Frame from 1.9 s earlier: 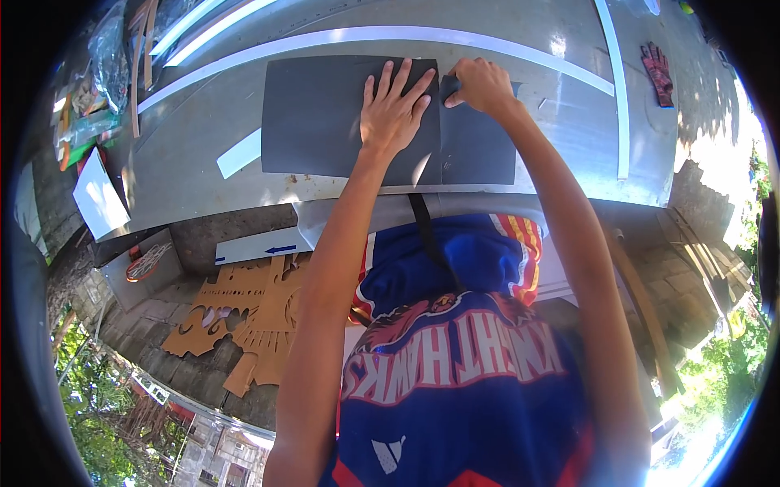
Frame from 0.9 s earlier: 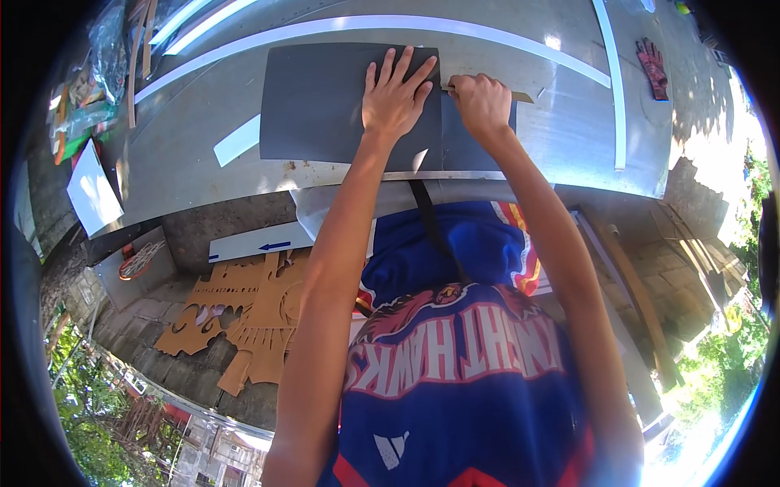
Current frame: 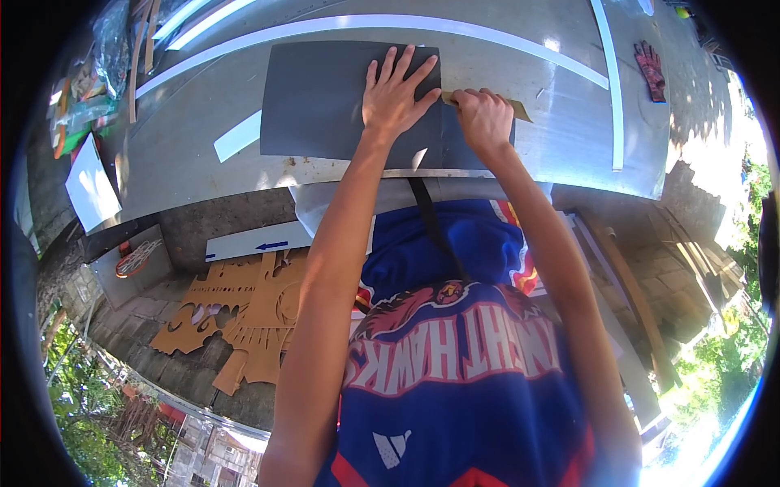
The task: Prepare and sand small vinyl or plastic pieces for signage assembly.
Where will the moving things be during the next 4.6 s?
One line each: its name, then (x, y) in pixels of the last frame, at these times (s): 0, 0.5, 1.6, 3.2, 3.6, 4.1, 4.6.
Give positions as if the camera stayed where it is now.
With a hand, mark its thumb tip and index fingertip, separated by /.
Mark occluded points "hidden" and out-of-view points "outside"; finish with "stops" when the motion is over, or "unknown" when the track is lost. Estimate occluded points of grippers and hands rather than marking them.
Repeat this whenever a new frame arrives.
small gray sandpaper piece with olive backing: (481, 125) (482, 125) (483, 132) hidden (482, 151) (483, 158) (482, 171)
right hand: (463, 103)/(461, 106) (463, 116)/(460, 110) (463, 137)/(458, 129) unknown

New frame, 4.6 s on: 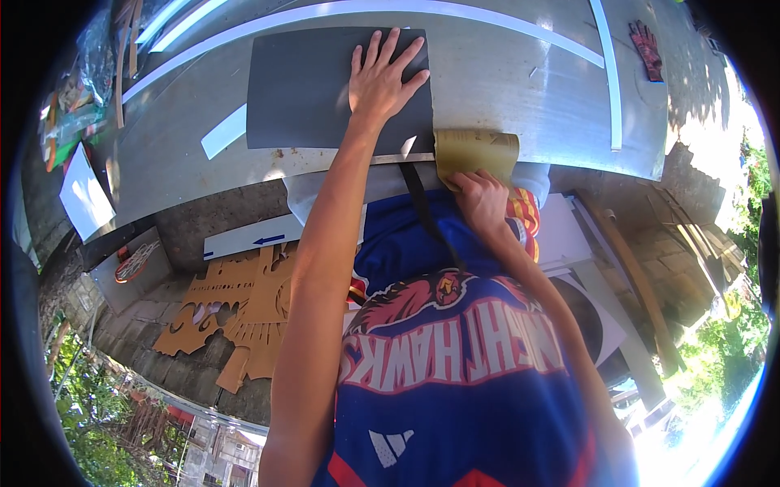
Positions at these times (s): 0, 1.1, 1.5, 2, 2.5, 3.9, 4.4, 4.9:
small gray sandpaper piece with olive backing: (477, 155) (534, 139) (482, 90) (473, 124) (485, 134) (464, 102) (460, 93) (486, 102)
right hand: (460, 183)/(454, 178) (574, 115)/(611, 68) (479, 140)/(523, 82) (480, 142)/(503, 103) (490, 140)/(504, 108) (578, 116)/(539, 71) (455, 105)/(520, 31) (493, 108)/(551, 54)

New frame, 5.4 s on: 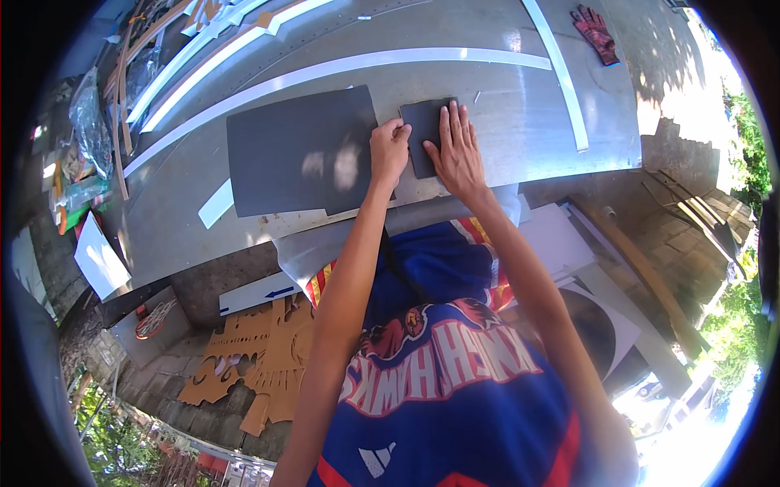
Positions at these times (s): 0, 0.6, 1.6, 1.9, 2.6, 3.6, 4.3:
small gray sandpaper piece with olive backing: (430, 136) (425, 141) (420, 143) (405, 135) (351, 185) (379, 211) (371, 204)
left hand: (409, 126)/(406, 123) (403, 130)/(399, 128) (404, 135)/(399, 131) (371, 136)/(369, 130) (307, 193)/(306, 179) (489, 474)/(500, 457) (363, 205)/(353, 203)
right hand: (427, 140)/(445, 108) (421, 146)/(440, 113) (419, 147)/(438, 106) (450, 128)/(459, 120) (385, 142)/(386, 140) (410, 162)/(401, 130) (378, 193)/(380, 182)

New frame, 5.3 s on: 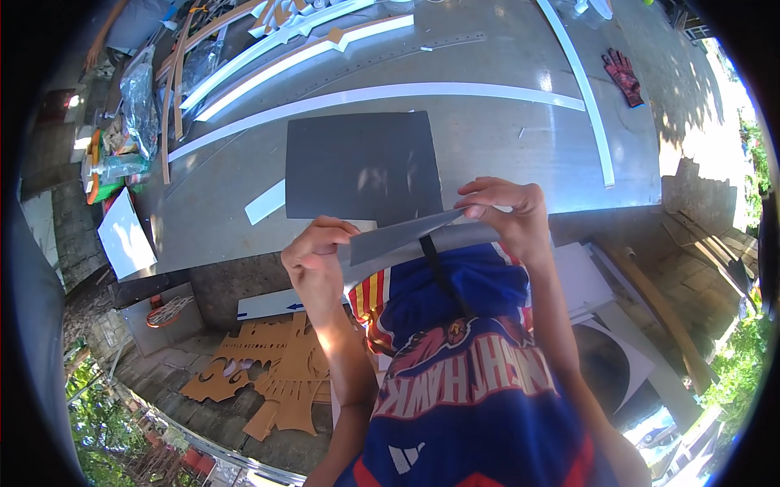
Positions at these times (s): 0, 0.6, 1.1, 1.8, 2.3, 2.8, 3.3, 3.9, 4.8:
large dark gray sandpaper sheet: (362, 167) (360, 166) (359, 166) (345, 152) (202, 187) (192, 200) stops
small gray sandpaper piece with olive backing: (402, 235) (475, 185) (491, 191) (505, 192) (454, 268) (455, 262) (458, 287) (452, 295) (475, 303)
left hand: (328, 229)/(340, 225) (401, 185)/(366, 181) (323, 183)/(280, 176) (285, 192)/(279, 178) (237, 213)/(236, 216) (476, 263)/(430, 174) (485, 296)/(433, 218) (469, 283)/(449, 260) (458, 259)/(445, 242)
right hand: (466, 212)/(464, 201) (524, 190)/(522, 185) (541, 179)/(535, 177) (556, 159)/(539, 165) (466, 186)/(463, 187) (453, 229)/(440, 185) (477, 239)/(461, 232) (456, 283)/(466, 260) (454, 310)/(476, 246)

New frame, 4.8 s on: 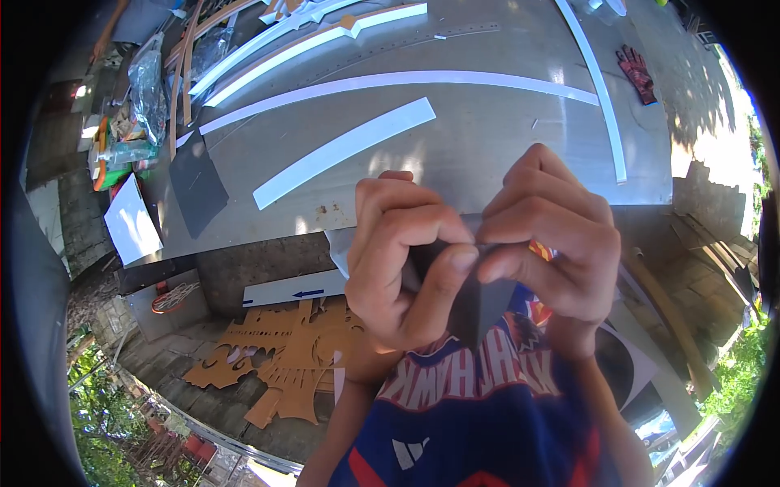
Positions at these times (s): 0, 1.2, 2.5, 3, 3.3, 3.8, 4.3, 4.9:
small gray sandpaper piece with olive backing: (490, 292) hidden hidden (492, 245) (483, 249) (486, 246) (497, 199) (489, 156)
small gray sandpaper piece: (446, 286) hidden hidden (420, 259) (417, 264) (417, 261) (438, 216) (433, 159)
left hand: (473, 246)/(460, 227) (448, 238)/(428, 225) (443, 240)/(428, 228) (447, 234)/(426, 221) (441, 232)/(436, 219) (444, 236)/(443, 222) (453, 194)/(448, 182) (456, 160)/(447, 135)
right hand: (469, 298)/(492, 233) (469, 204)/(460, 196) (446, 235)/(441, 212) (465, 233)/(466, 210) (458, 230)/(457, 210) (466, 232)/(462, 214) (483, 189)/(481, 169) (469, 155)/(475, 127)

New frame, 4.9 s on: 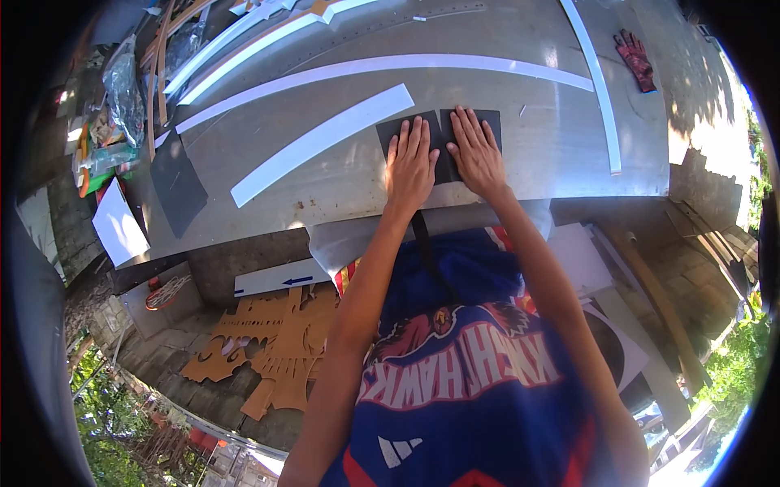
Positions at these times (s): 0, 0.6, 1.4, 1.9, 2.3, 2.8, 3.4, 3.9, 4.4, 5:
small gray sandpaper piece with olive backing: (472, 144) hidden hidden (486, 154) (488, 159) (488, 163) (486, 171) (476, 176) (433, 179) (433, 217)
small gray sandpaper piece: (412, 149) (411, 153) (404, 159) (376, 168) (377, 166) (389, 178) (385, 176) (316, 159) (183, 168) (183, 168)
left hand: (436, 150)/(426, 123) (434, 153)/(424, 126) (422, 158)/(411, 131) (393, 167)/(378, 144) (402, 180)/(379, 140) (405, 193)/(376, 147) (373, 172)/(354, 149) (316, 163)/(297, 160) (367, 175)/(368, 159) (403, 181)/(400, 182)

